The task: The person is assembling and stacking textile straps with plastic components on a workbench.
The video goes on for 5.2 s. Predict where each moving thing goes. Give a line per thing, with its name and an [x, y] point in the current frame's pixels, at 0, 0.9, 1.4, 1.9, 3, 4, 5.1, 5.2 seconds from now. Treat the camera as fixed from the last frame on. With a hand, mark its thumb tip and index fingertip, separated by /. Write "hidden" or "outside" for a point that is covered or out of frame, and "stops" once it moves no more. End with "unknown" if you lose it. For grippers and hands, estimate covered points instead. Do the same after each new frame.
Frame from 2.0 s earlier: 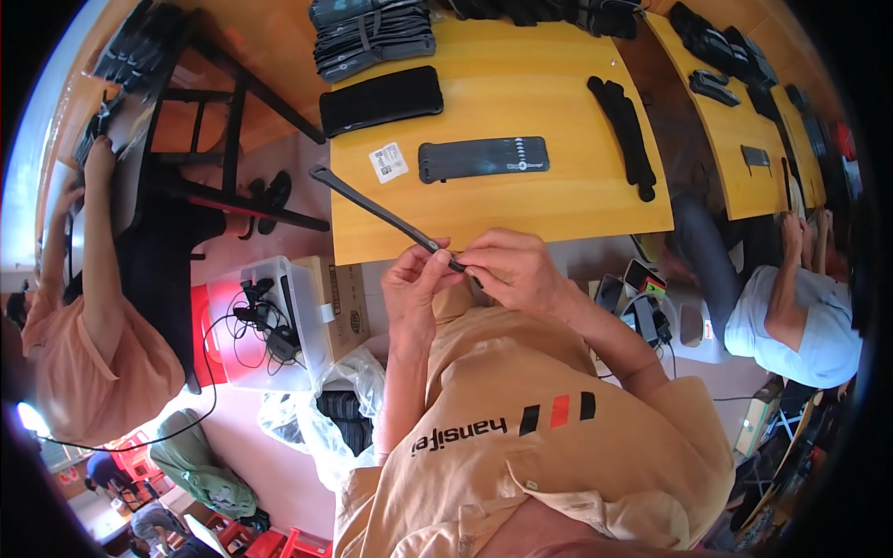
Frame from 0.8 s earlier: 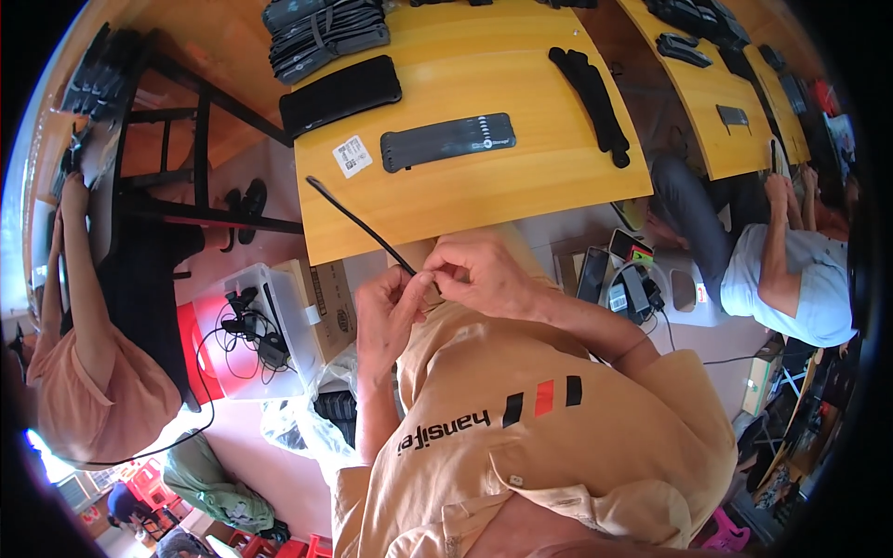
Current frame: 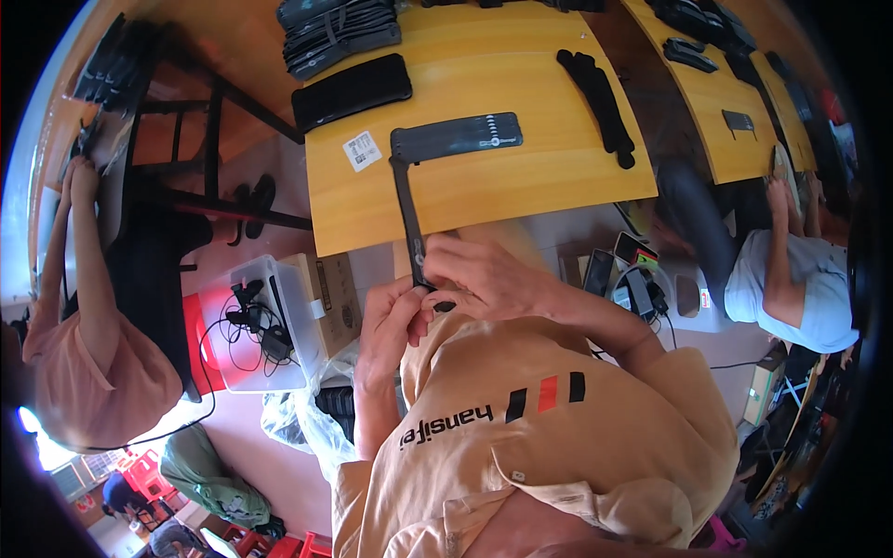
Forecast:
dark gray strap with white logo: [410, 220] [692, 74] [570, 174] [553, 170] [564, 164] [472, 194] [460, 161] [460, 161]
dark gray strap with white logo: hidden [312, 308] [431, 208] [473, 288] [351, 232] [345, 216] stops
left hand: [417, 283]/[431, 306] [302, 339]/[319, 358] [542, 252]/[526, 156] [537, 245]/[551, 239] [327, 189]/[317, 185] [412, 211]/[417, 213] [397, 171]/[393, 172] [397, 170]/[392, 172]
right hand: [428, 305]/[447, 283] [713, 57]/[691, 56] [647, 92]/[663, 146] [628, 37]/[634, 92] [646, 162]/[635, 152] [540, 179]/[532, 166] [523, 156]/[524, 149] [523, 154]/[524, 149]

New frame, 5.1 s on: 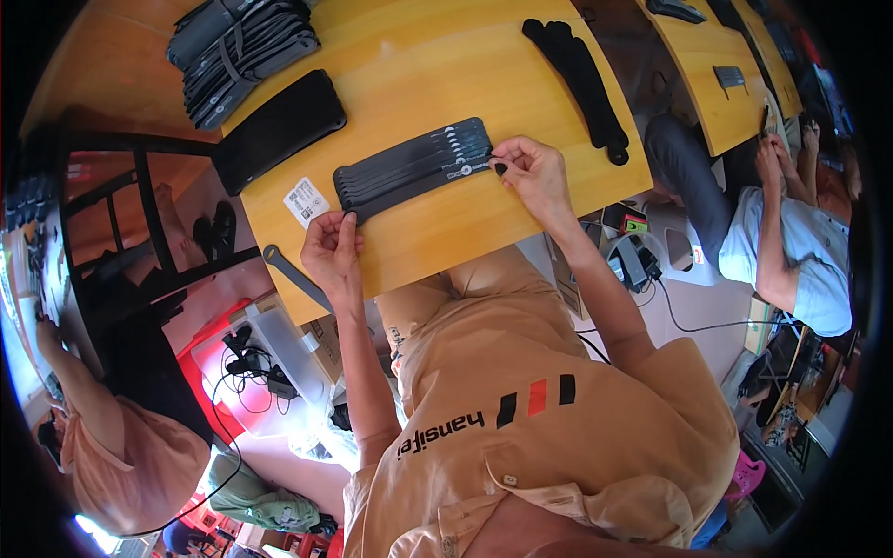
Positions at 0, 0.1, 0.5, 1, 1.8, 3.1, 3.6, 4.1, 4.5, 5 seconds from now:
left hand: [350, 214]/[346, 216] [350, 213]/[345, 216] [349, 212]/[344, 215] [350, 210]/[344, 213] [348, 209]/[343, 213] [347, 206]/[344, 212] [346, 202]/[342, 208] [326, 208]/[310, 198] [408, 201]/[359, 164] [342, 217]/[302, 190]
right hand: [492, 163]/[493, 155] [492, 162]/[493, 155] [492, 159]/[493, 155] [492, 160]/[492, 154] [491, 160]/[492, 155] [491, 157]/[493, 156] [488, 150]/[493, 150] [520, 147]/[513, 140] [439, 198]/[439, 147] [462, 192]/[460, 149]

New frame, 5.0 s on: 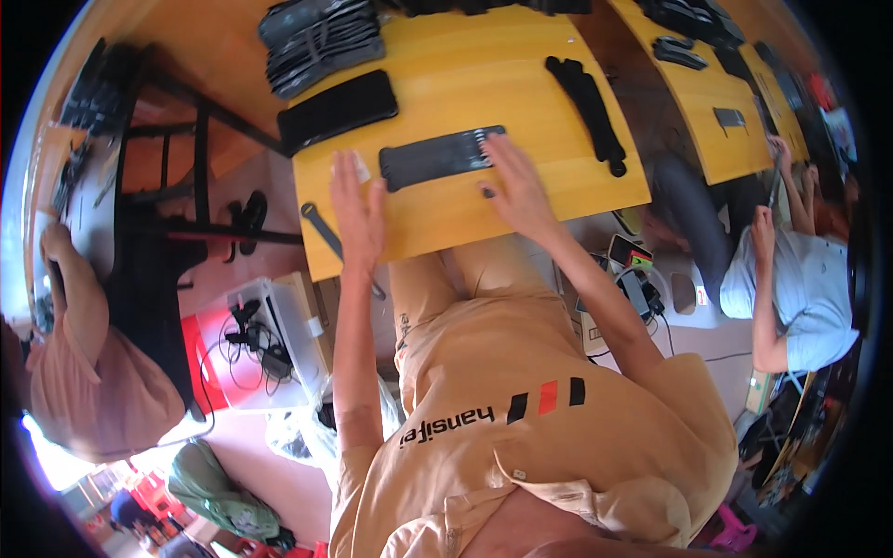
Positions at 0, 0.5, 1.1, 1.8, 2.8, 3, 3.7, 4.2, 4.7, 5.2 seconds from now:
dark gray strap with white logo: [335, 244] [345, 250] [358, 247] [353, 258] [358, 251] [353, 247] [341, 267] [345, 272] [348, 258] [351, 257]
left hand: [381, 185]/[352, 156] [363, 282]/[373, 290] [370, 280]/[384, 288] [384, 289]/[392, 286] [396, 282]/[401, 281] [395, 282]/[401, 280] [397, 286]/[402, 289] [400, 283]/[401, 286] [395, 276]/[401, 288] [392, 279]/[397, 296]
right hand: [484, 184]/[487, 146] [426, 281]/[414, 266] [398, 298]/[388, 288] [405, 287]/[393, 279] [411, 278]/[402, 273] [413, 277]/[405, 270] [412, 290]/[414, 285] [413, 283]/[415, 279] [412, 278]/[414, 275] [411, 286]/[415, 283]

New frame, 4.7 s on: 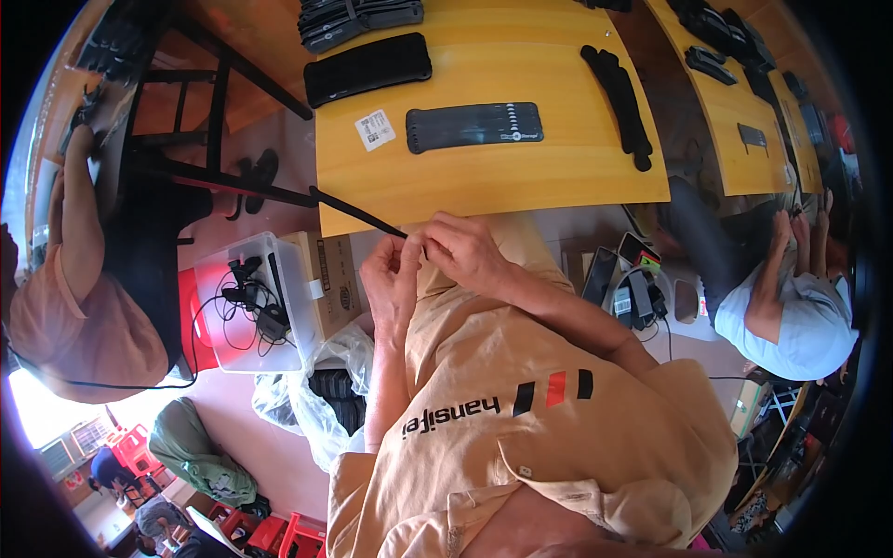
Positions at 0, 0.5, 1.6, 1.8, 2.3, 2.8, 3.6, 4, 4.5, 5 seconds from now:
dark gray strap with white logo: [363, 215] [368, 213] [363, 196] [368, 191] [364, 210] [395, 217] [755, 146] [626, 140] [606, 157] [594, 172]
dark gray strap with white logo: hidden hidden hidden hidden hidden hidden [257, 262] [282, 219] [344, 199] [363, 195]
left hand: [409, 240]/[414, 253] [407, 241]/[410, 260] [409, 248]/[412, 269] [407, 251]/[405, 273] [413, 253]/[394, 277] [405, 249]/[407, 280] [224, 309]/[244, 335] [279, 256]/[305, 258] [372, 226]/[384, 218] [382, 228]/[412, 231]
right hand: [428, 243]/[431, 240] [427, 250]/[431, 247] [428, 255]/[421, 249] [425, 253]/[425, 250] [422, 253]/[414, 251] [414, 266]/[431, 259] [730, 123]/[718, 155] [666, 162]/[662, 176] [653, 159]/[640, 152] [654, 173]/[645, 162]

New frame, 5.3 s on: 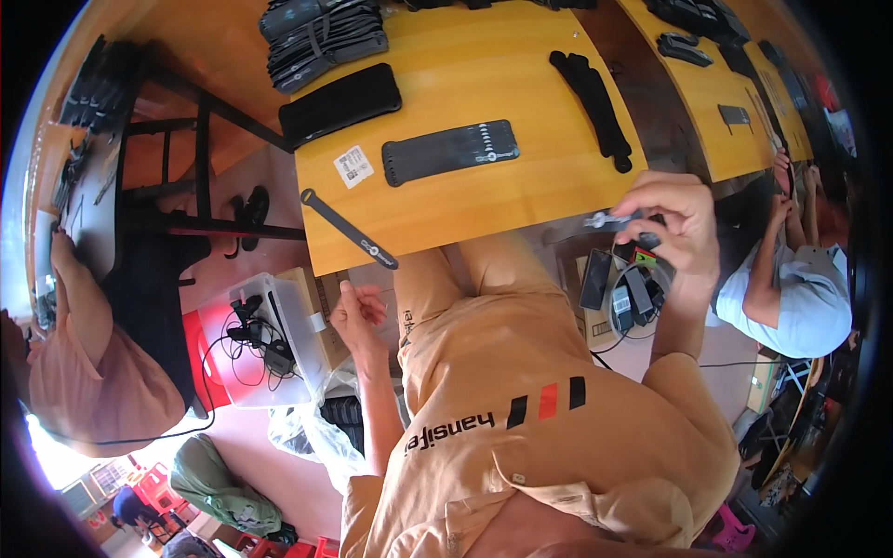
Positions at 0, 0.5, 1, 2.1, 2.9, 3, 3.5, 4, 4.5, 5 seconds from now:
dark gray strap with white logo: [611, 220] [490, 239] [457, 185] [453, 176] [454, 175] stops
left hand: [348, 283]/[377, 286] [450, 267]/[449, 260] [397, 195]/[393, 201] [392, 185]/[387, 193] [392, 183]/[386, 191] [391, 182]/[386, 192] [392, 183]/[387, 192] [393, 181]/[387, 191] [386, 180]/[377, 186] [459, 191]/[430, 145]
right hand: [628, 225]/[619, 214] [557, 213]/[542, 201] [523, 177]/[521, 172] [516, 163]/[517, 161] [516, 165]/[517, 160] [514, 162]/[517, 160] [516, 163]/[517, 160] [514, 162]/[517, 161] [517, 161]/[516, 156] [472, 195]/[473, 146]

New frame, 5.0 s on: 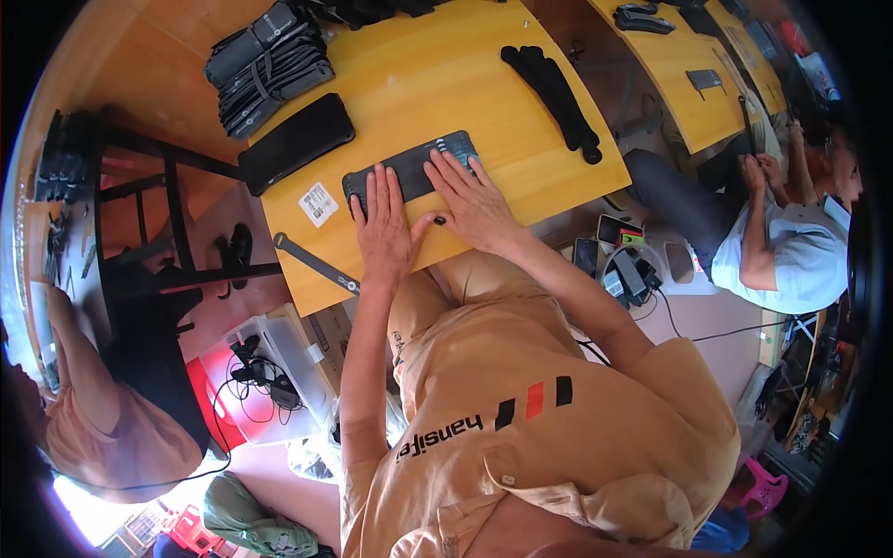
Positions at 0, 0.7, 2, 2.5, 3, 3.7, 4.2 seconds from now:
dark gray strap with white logo: [320, 265] [332, 258] [423, 207] stops
left hand: [427, 209]/[390, 169] [292, 238]/[282, 234] [357, 225]/[355, 224] [361, 220]/[356, 222] stops
right hand: [440, 211]/[433, 163] [453, 223]/[444, 214] [485, 183]/[486, 182] [481, 173]/[485, 172] stops

